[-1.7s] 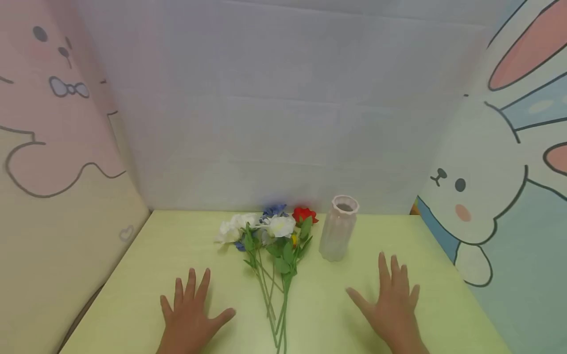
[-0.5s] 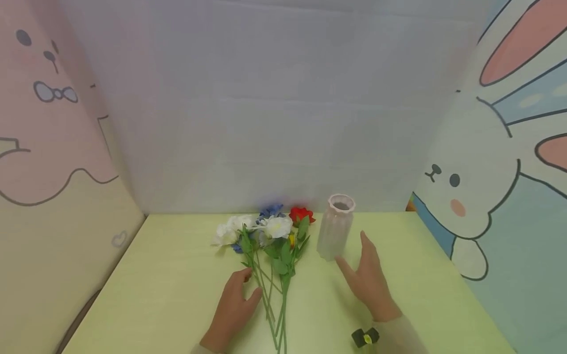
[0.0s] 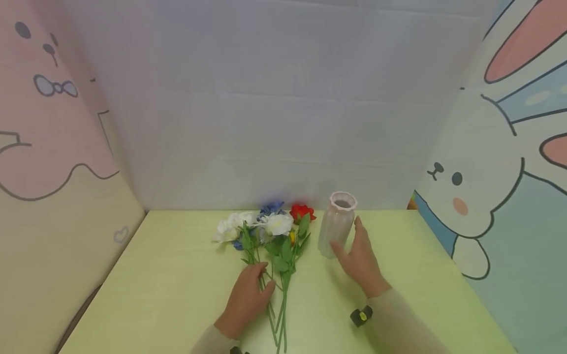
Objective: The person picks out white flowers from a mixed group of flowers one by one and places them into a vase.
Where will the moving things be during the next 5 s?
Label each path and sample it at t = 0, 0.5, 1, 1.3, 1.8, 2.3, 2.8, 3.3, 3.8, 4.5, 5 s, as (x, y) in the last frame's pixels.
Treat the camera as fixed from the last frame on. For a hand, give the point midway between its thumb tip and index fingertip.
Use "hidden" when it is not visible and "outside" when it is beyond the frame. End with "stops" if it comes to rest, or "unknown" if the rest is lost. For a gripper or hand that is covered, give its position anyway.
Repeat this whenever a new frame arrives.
white iris flower: (277, 231) (277, 231) (277, 231) (277, 231) (277, 231) (278, 230) (276, 224) (278, 218) (279, 197) (277, 168) (276, 150)
left hand: (269, 272) (270, 262) (266, 260) (269, 258) (268, 257) (273, 256) (276, 254) (281, 244) (284, 225) (294, 189) (299, 167)
right hand: (345, 228) (337, 217) stops

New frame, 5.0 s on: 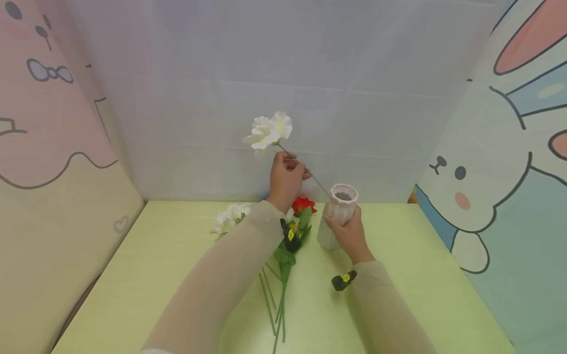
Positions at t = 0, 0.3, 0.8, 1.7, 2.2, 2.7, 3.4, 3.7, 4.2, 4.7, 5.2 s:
white iris flower: (276, 142) (277, 136) (284, 139) (302, 159) (318, 159) (334, 156) (354, 192) (351, 197) stops
left hand: (299, 160) (300, 155) (307, 160) (323, 176) (327, 183) (335, 181) (337, 191) (331, 191) (318, 186) (297, 211) (282, 246)

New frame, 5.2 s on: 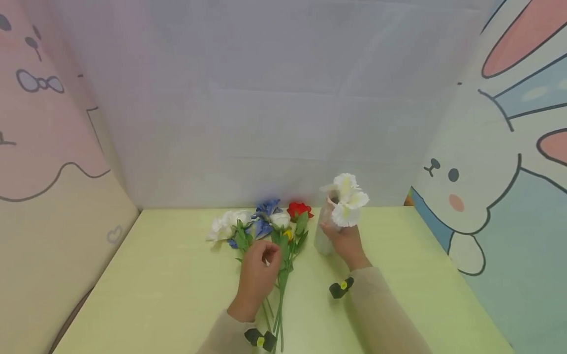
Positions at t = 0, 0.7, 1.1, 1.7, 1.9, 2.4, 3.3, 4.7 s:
white rose with leafy stem: (283, 252) (283, 252) (283, 252) (283, 252) (281, 251) (280, 251) (281, 245) (244, 228)
left hand: (278, 252) (272, 265) (279, 274) (278, 288) (277, 292) (275, 283) (279, 280) (260, 253)

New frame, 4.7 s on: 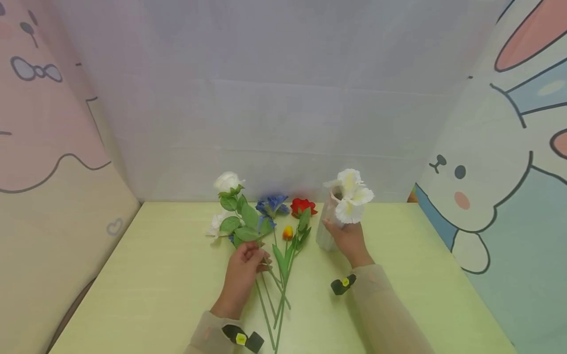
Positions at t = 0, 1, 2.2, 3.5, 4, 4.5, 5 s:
white rose with leafy stem: (247, 225) (242, 228) (238, 209) (243, 166) (258, 158) (266, 146) (276, 147)
left hand: (262, 250) (265, 243) (267, 220) (272, 180) (288, 170) (295, 161) (304, 162)

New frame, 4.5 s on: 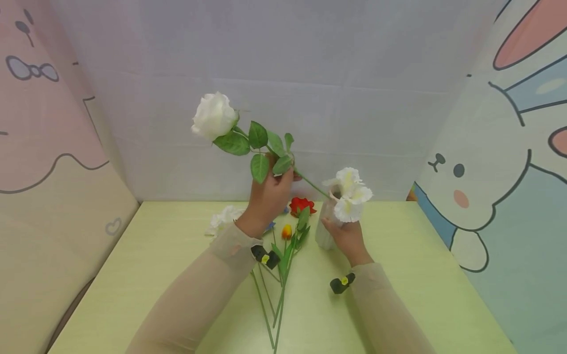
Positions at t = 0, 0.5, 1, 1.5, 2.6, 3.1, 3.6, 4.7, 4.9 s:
white rose with leafy stem: (264, 146) (274, 147) (287, 152) (298, 159) (304, 167) (307, 165) (314, 160) (337, 160) (339, 165)
left hand: (293, 160) (302, 161) (313, 171) (322, 177) (325, 185) (327, 183) (324, 184) (334, 180) (335, 184)

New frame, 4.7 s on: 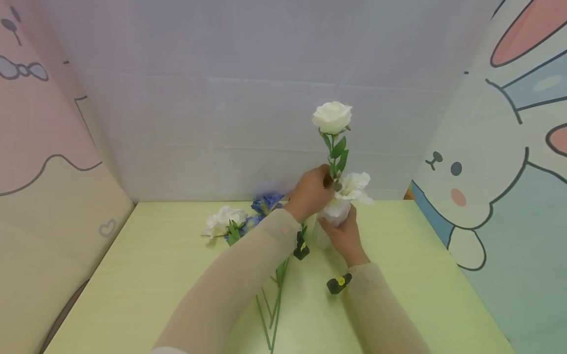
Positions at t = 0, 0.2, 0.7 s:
white rose with leafy stem: (334, 159) (335, 164) (325, 169)

